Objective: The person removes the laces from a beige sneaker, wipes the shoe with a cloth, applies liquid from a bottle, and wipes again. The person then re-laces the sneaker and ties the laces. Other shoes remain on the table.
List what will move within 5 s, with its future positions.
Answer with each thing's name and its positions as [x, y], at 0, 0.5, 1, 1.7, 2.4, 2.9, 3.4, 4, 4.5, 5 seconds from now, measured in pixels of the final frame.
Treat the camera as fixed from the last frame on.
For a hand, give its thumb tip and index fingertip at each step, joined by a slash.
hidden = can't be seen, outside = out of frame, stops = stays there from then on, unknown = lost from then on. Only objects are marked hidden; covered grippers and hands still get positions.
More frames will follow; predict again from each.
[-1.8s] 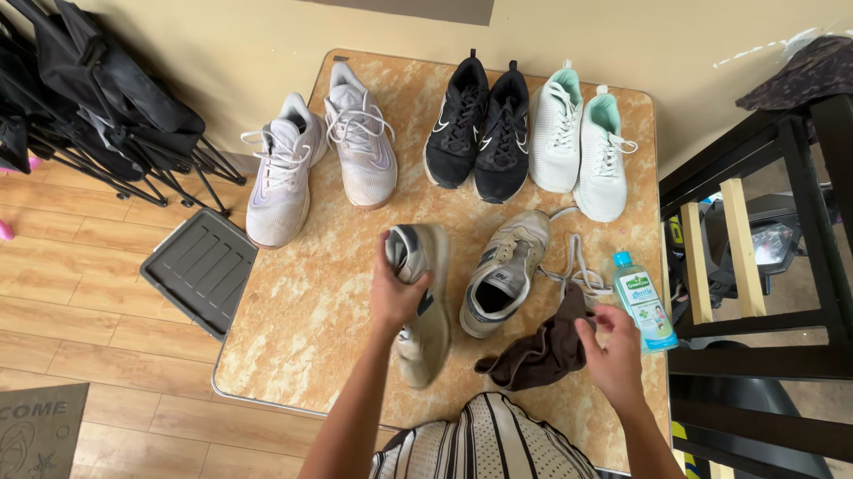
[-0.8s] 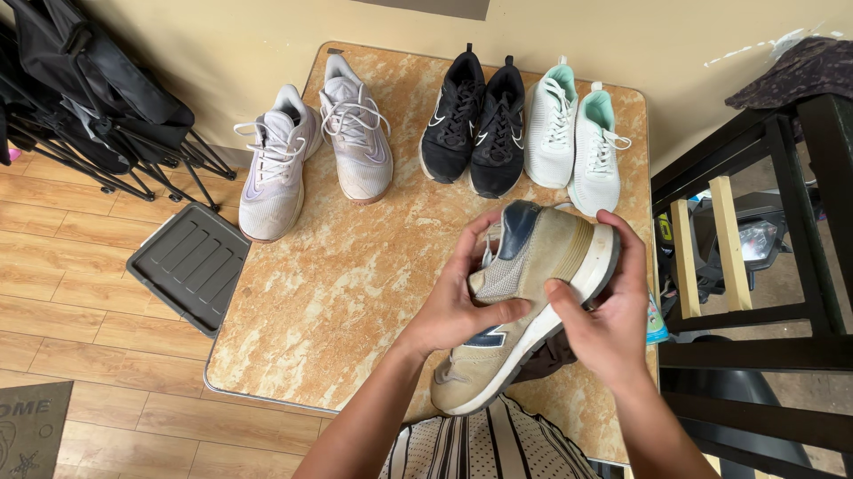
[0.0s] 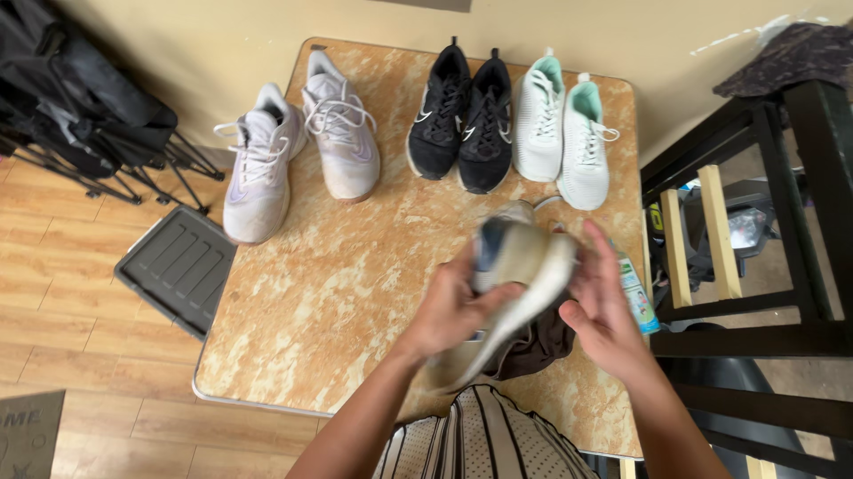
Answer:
beige New Balance sneaker: [504, 299] [407, 310] [392, 333] [383, 332] [395, 335] [392, 333] [395, 331] [417, 307] [430, 292] [447, 291]
blue-capped bottle of liquid: [637, 295] [623, 299] [466, 343] [444, 372] [460, 334] [427, 320] [453, 324] [587, 342] [591, 346] [595, 362]
left hand: [515, 289]/[504, 256] [420, 261]/[409, 254] [389, 273]/[386, 274] [439, 323]/[448, 303] [388, 284]/[381, 277] [384, 296]/[378, 288] [396, 282]/[393, 282] [423, 280]/[430, 275] [431, 272]/[439, 260] [443, 268]/[450, 251]
right hand: [561, 294]/[597, 230] [602, 307]/[636, 299] [469, 354]/[461, 320] [473, 362]/[457, 333] [467, 326]/[483, 295] [457, 326]/[475, 293] [486, 307]/[507, 278] [598, 310]/[660, 270] [596, 314]/[631, 262] [605, 320]/[657, 287]

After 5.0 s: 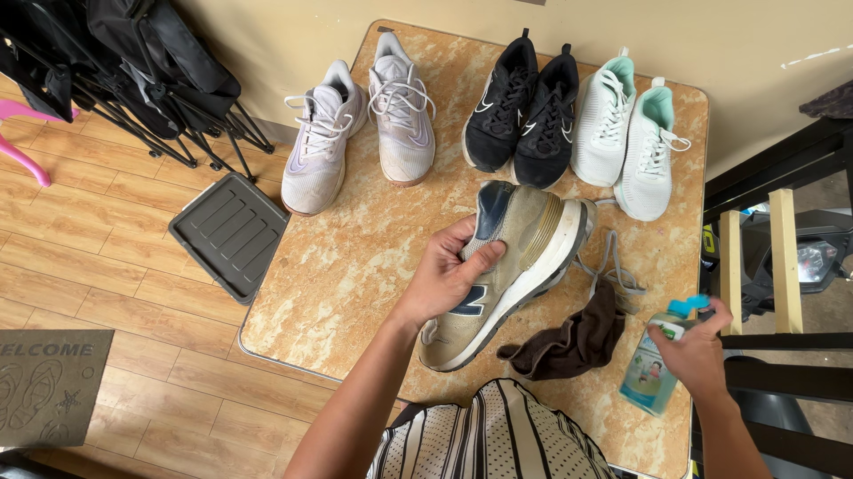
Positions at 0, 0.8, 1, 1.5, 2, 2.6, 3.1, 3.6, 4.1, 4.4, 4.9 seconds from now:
beige New Balance sneaker: [504, 273] [479, 277] [455, 291] [482, 309] [495, 297] [508, 281] [517, 275] [520, 279] [518, 287] [517, 284] [500, 259]
dark brown cloth: [570, 338] [560, 337] [575, 319] [517, 265] [529, 250] [581, 211] [595, 206] [592, 221] [596, 239] [596, 237] [545, 256]
left hand: [503, 250]/[510, 234] [489, 248]/[495, 238] [469, 251]/[473, 247] [497, 247]/[498, 252] [502, 226]/[516, 229] [521, 234]/[532, 241] [541, 243]/[546, 232] [546, 244]/[551, 239] [551, 236]/[559, 232] [552, 240]/[559, 238] [497, 235]/[489, 243]
right hand: [650, 327]/[710, 300] [580, 332]/[608, 330] [604, 305]/[607, 287] [510, 298]/[515, 277] [515, 280]/[522, 255] [551, 234]/[565, 199] [580, 228]/[589, 204] [571, 250]/[588, 224] [554, 277]/[600, 205] [560, 275]/[606, 213] [525, 280]/[542, 239]

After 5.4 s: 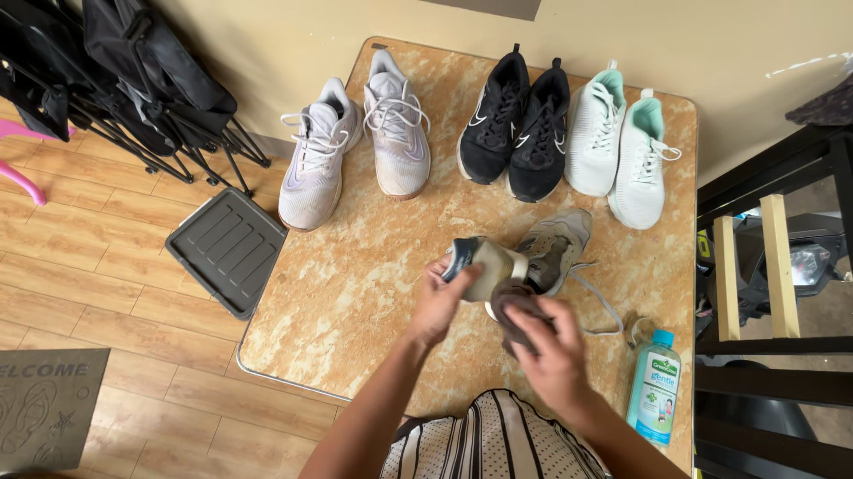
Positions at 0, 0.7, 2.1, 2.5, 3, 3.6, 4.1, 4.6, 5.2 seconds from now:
beige New Balance sneaker: [485, 271] [462, 287] [482, 279] [481, 281] [470, 279] [474, 279] [469, 288] [467, 290] [474, 284]
dark brown cloth: [517, 314] [439, 342] [460, 330] [451, 340] [498, 293] [495, 298] [487, 308] [512, 286] [470, 338]
left hand: [479, 273]/[484, 269] [433, 277]/[421, 300] [457, 266]/[440, 291] [459, 267]/[443, 293] [449, 263]/[436, 288] [456, 260]/[449, 278] [459, 300]/[436, 321] [467, 299]/[438, 319] [469, 292]/[442, 309]
right hand: [509, 327]/[511, 305] [448, 338]/[432, 344] [467, 334]/[457, 337] [462, 336]/[451, 344] [503, 292]/[487, 280] [491, 299]/[486, 291] [497, 310]/[477, 299] [519, 258]/[510, 241] [479, 358]/[472, 349]

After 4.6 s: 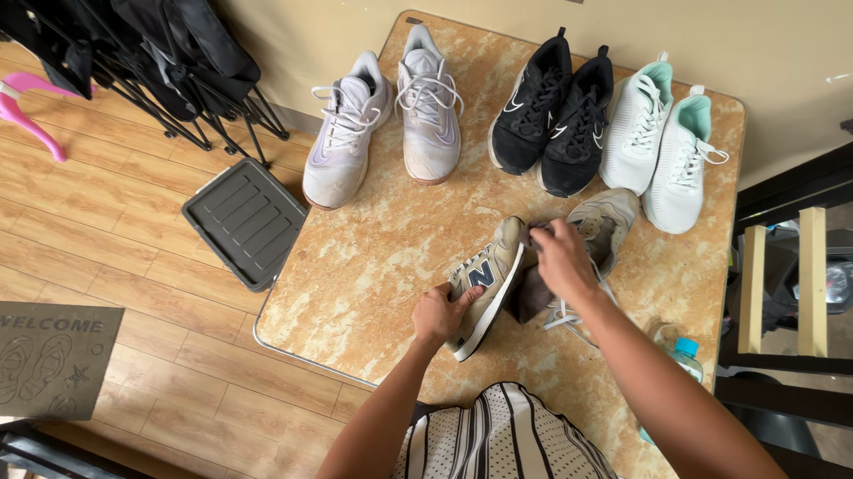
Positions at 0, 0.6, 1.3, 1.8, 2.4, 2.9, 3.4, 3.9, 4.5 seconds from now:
beige New Balance sneaker: [485, 283] [499, 274] [488, 279] [489, 280] [492, 275] [502, 278] [493, 268] [505, 297] [429, 308]
dark brown cloth: [532, 282] [494, 325] [482, 345] [531, 297] [522, 292] [528, 310] [570, 372] [604, 303] [546, 308]
left hand: [486, 293]/[453, 310] [488, 286]/[458, 301] [488, 287]/[457, 305] [490, 288]/[459, 306] [495, 288]/[465, 305] [499, 285]/[470, 298] [484, 256]/[474, 259] [456, 232]/[493, 245] [460, 290]/[443, 293]
right hand: [541, 255]/[533, 236] [493, 353]/[487, 343] [493, 343]/[486, 339] [531, 255]/[530, 237] [521, 312]/[513, 293] [529, 322]/[514, 310] [553, 362]/[543, 340] [555, 288]/[558, 269] [526, 301]/[524, 285]

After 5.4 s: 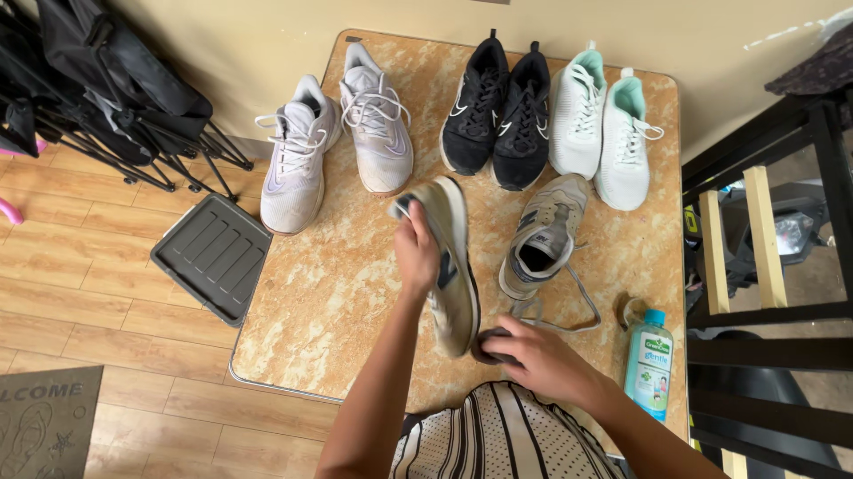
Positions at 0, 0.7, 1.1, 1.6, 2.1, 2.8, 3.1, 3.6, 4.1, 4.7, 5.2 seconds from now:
beige New Balance sneaker: [443, 263] [421, 247] stops
beige New Balance sneaker: [544, 236] [546, 232] [533, 253] [504, 226] [570, 217] [550, 259] [547, 281] [551, 282] [564, 289] [576, 284] [520, 253]
dark brown cloth: [493, 346] [789, 255] [852, 211] [629, 276] stops
loose grey-white shoelace: [576, 313] [576, 313] [576, 313] [655, 273] [624, 280] [620, 293] [582, 365] [577, 363] [662, 343] [676, 340] [741, 351]
left hand: [415, 205]/[426, 233] [559, 298]/[555, 264] [529, 293]/[519, 282] [482, 276]/[476, 288] [547, 292]/[535, 285] [561, 263]/[564, 277] [554, 243]/[560, 255] [563, 278]/[551, 265] [606, 322]/[590, 275] [617, 314]/[610, 269] [510, 312]/[525, 308]
right hand: [504, 364]/[490, 349] [758, 243]/[782, 229] [809, 208]/[828, 194] [662, 255]/[677, 251] [561, 322]/[559, 280] [602, 306]/[570, 323] [599, 294]/[550, 318] [607, 283]/[560, 333] [575, 347]/[632, 273] [585, 346]/[641, 263] [794, 339]/[830, 351]

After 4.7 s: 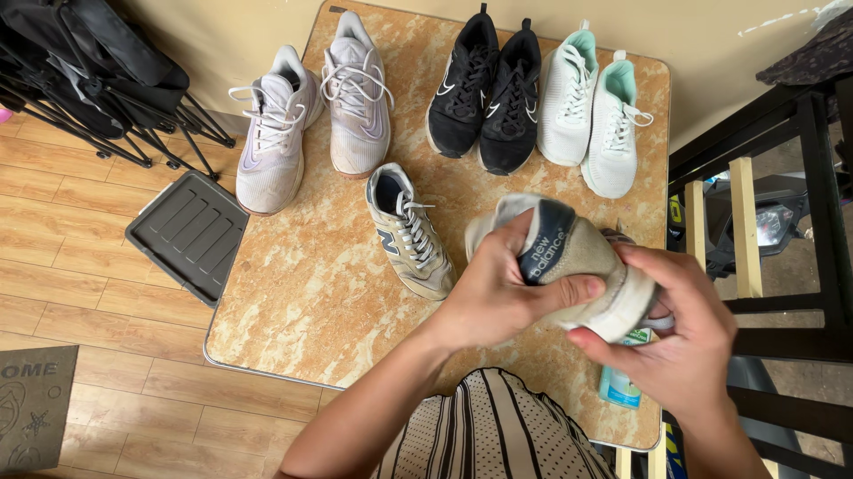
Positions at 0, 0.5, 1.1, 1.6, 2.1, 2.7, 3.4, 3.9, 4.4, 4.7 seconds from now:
beige New Balance sneaker: [560, 266] [506, 237] [497, 248] [522, 235] [557, 275] [499, 269] [498, 263] [498, 263] [524, 252] [494, 248]
loose grey-white shoelace: [658, 322] [721, 332] [602, 306] [547, 317] [545, 339] [512, 334] [511, 271] [546, 257] [537, 255] [532, 268]
left hand: [600, 296]/[594, 250] [495, 296]/[511, 291] [410, 281]/[421, 266] [392, 299]/[400, 291] [432, 297]/[442, 294] [481, 324]/[482, 293] [362, 212]/[366, 228] [233, 151]/[234, 181] [581, 237]/[537, 205] [537, 221]/[507, 214]
right hand: [568, 328]/[626, 244] [771, 321]/[804, 332] [597, 288]/[583, 260] [546, 250]/[555, 240] [560, 263]/[564, 272] [511, 287]/[514, 288] [653, 333]/[640, 337] [799, 343]/[788, 350] [568, 308]/[566, 318] [582, 317]/[577, 322]

